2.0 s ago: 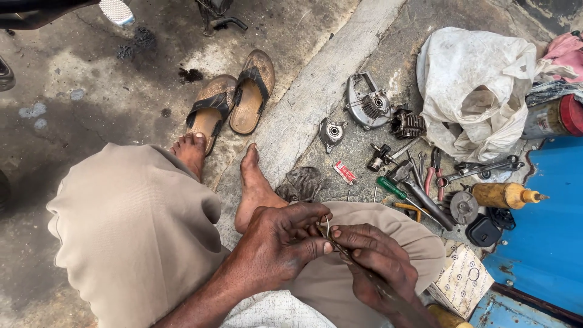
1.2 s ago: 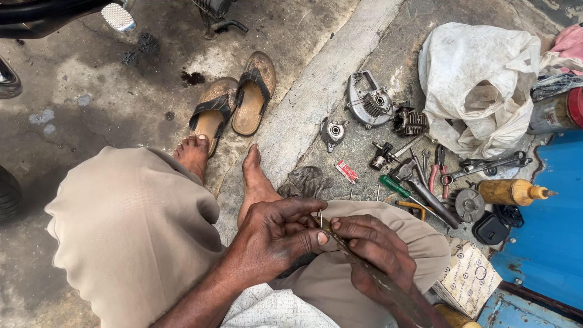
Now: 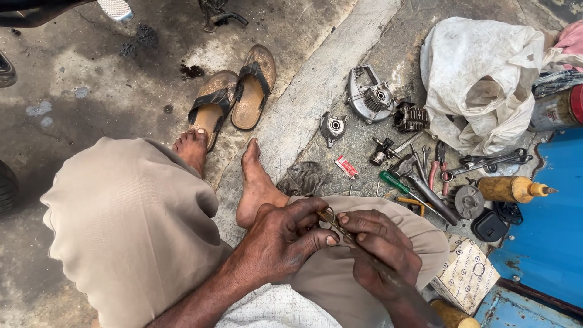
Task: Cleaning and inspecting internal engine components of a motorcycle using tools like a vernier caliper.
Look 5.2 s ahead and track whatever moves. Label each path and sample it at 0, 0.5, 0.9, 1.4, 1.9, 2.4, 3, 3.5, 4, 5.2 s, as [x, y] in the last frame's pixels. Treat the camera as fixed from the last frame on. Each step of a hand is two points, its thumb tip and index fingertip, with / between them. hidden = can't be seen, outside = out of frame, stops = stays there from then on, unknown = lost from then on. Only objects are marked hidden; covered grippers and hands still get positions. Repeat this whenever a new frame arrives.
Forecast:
flat steel scraper blade: [373, 261] [361, 269] [401, 214] [403, 200] [389, 257] [413, 242] [399, 259] [379, 266] [377, 266] [358, 271]
left hand: [334, 240]/[326, 209] [335, 246]/[331, 216] [326, 237]/[331, 200] [331, 241]/[335, 205] [332, 237]/[336, 209] [334, 246]/[338, 215] [339, 251]/[341, 216] [338, 245]/[334, 209] [337, 244]/[333, 210] [339, 240]/[337, 213]
right hand: [351, 234]/[365, 228] [342, 241]/[359, 239] [364, 218]/[369, 203] [375, 214]/[377, 203] [364, 233]/[379, 223] [370, 241]/[378, 227] [365, 244]/[378, 233] [350, 251]/[364, 245] [355, 246]/[367, 241] [346, 248]/[358, 253]

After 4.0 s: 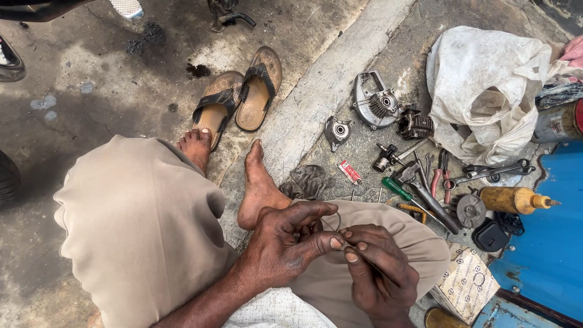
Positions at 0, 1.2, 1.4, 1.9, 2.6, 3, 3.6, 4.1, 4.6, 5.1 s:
thin metal piston ring: [332, 222] [339, 221] [338, 217] [338, 218] [333, 215] [329, 211] [314, 199] [302, 196] [317, 199] [318, 196]
flat steel scraper blade: [378, 269] [359, 273] [356, 273] [355, 273] [343, 278] [348, 274] [392, 180] [382, 186] stops
dirty grey rag: [308, 182] [308, 182] [308, 182] [308, 182] [308, 182] [308, 182] [308, 182] [325, 191] [312, 201] [312, 204]
left hand: [339, 246]/[335, 212] [341, 242]/[339, 215] [337, 236]/[341, 213] [339, 233]/[338, 213] [329, 216]/[332, 221] [322, 212]/[327, 208] [318, 205]/[309, 181] [304, 196]/[305, 190] [313, 203]/[316, 197] [313, 202]/[316, 198]
right hand: [356, 248]/[369, 244] [348, 250]/[360, 255] [346, 249]/[354, 256] [344, 246]/[355, 250] [335, 249]/[341, 252] [341, 240]/[349, 241] [354, 184]/[382, 182] [345, 203]/[343, 200] [326, 197]/[323, 188] [325, 198]/[325, 187]

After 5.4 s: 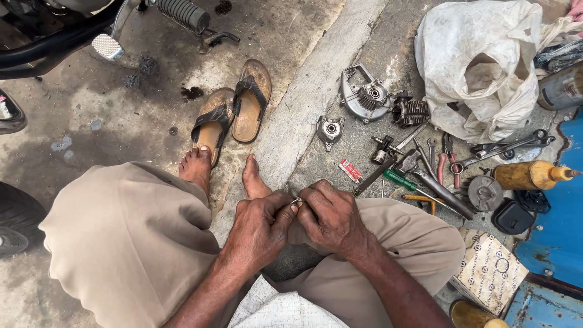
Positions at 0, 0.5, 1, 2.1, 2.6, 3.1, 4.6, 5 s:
thin metal piston ring: [296, 201] [297, 199] [301, 202] [311, 203] [305, 210] hidden [462, 277] [481, 290]
dirty grey rag: [299, 210] [302, 205] [308, 206] [305, 192] [306, 201] [304, 195] [332, 191] [332, 191]
left hand: [293, 207]/[294, 207] [293, 207]/[300, 206] [300, 215]/[304, 206] [308, 216]/[312, 208] [304, 220]/[307, 213] [281, 200]/[280, 197] [316, 234]/[320, 235] [303, 218]/[307, 217]
right hand: [303, 203]/[303, 195] [307, 197]/[307, 192] [308, 202]/[305, 198] [312, 208]/[318, 205] [317, 206]/[317, 202] [313, 203]/[318, 197] [464, 277]/[487, 271] [489, 277]/[499, 273]

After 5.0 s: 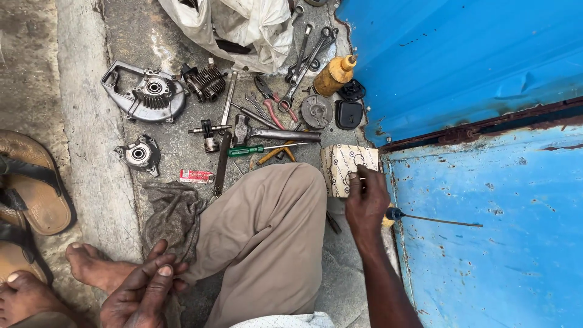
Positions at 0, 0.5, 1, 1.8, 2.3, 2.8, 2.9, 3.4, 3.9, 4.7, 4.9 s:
flat steel scraper blade: [222, 164] [222, 164] [222, 164] [222, 164] [222, 164] [222, 164] [222, 164] [222, 164] [222, 164] [224, 170] [215, 176]
dirty grey rag: [173, 220] [162, 226] [178, 216] [176, 200] [148, 204] [199, 213] [187, 219] outside [117, 312] [147, 271] [147, 271]
crankshaft with piston: [209, 135] [209, 135] [209, 135] [209, 135] [197, 107] [75, 252] [62, 294] outside outside outside [78, 317]
left hand: [161, 270]/[168, 262] [142, 253]/[121, 240] [142, 193]/[127, 189] [184, 120]/[176, 94] [209, 119]/[205, 120] [62, 244]/[73, 248] [54, 289]/[66, 291] outside/[103, 327] outside outside/[76, 303] [89, 321]/[78, 297]
right hand: [345, 178]/[349, 169] [170, 230]/[161, 230] [187, 208]/[194, 201] [170, 207]/[170, 199] [171, 220]/[170, 208] [215, 184]/[201, 184] [204, 202]/[188, 191] outside/[100, 326] [118, 297]/[115, 285] [226, 178]/[231, 179] [217, 192]/[216, 190]

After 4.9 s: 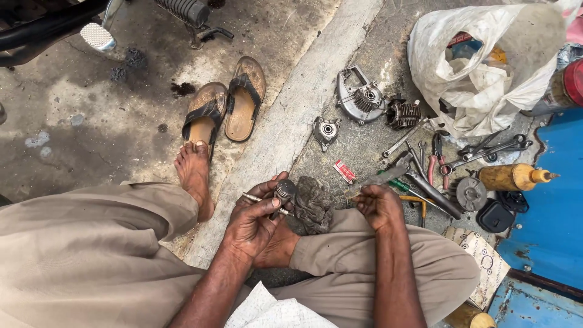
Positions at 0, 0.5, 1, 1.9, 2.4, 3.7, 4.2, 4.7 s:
flat steel scraper blade: [378, 180] [313, 170] [288, 171] [303, 179] [311, 170] [310, 167] [312, 168] [313, 159]
crankshaft with piston: [276, 197] [272, 189] [263, 192] [256, 179] [260, 178] [261, 180] [259, 184] [259, 172]
left hand: [277, 205]/[277, 185] [280, 198]/[273, 185] [244, 181]/[258, 177] [258, 174]/[268, 176] [262, 170]/[272, 172] [270, 172]/[280, 170] stops
right hand: [365, 192]/[364, 191] [306, 161]/[285, 172] [281, 160]/[268, 142] [288, 186]/[286, 175] [287, 182]/[289, 177] [288, 178]/[286, 180] [288, 179]/[286, 175] [282, 181]/[280, 177]

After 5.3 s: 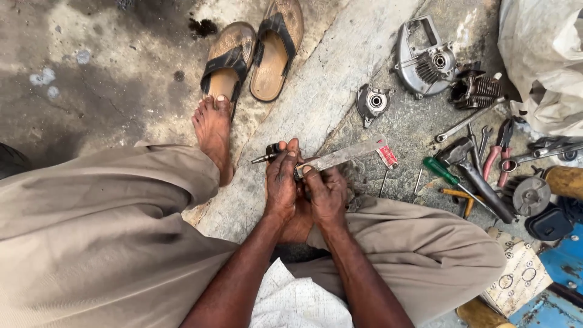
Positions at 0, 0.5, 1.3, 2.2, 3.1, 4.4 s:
flat steel scraper blade: [342, 156] [343, 149] [347, 139] [338, 146] [339, 155] [495, 149]
crankshaft with piston: [281, 159] [279, 155] [283, 148] [281, 154] [285, 162] [324, 144]
left hand: [293, 144]/[300, 135] [291, 145]/[301, 145] [287, 147]/[292, 142] [286, 151]/[291, 143] [292, 153]/[300, 154] [330, 120]/[356, 140]
right hand: [316, 155]/[313, 155] [312, 158]/[310, 161] [308, 159]/[306, 161] [308, 160]/[306, 162] [310, 160]/[310, 164] [400, 168]/[401, 155]

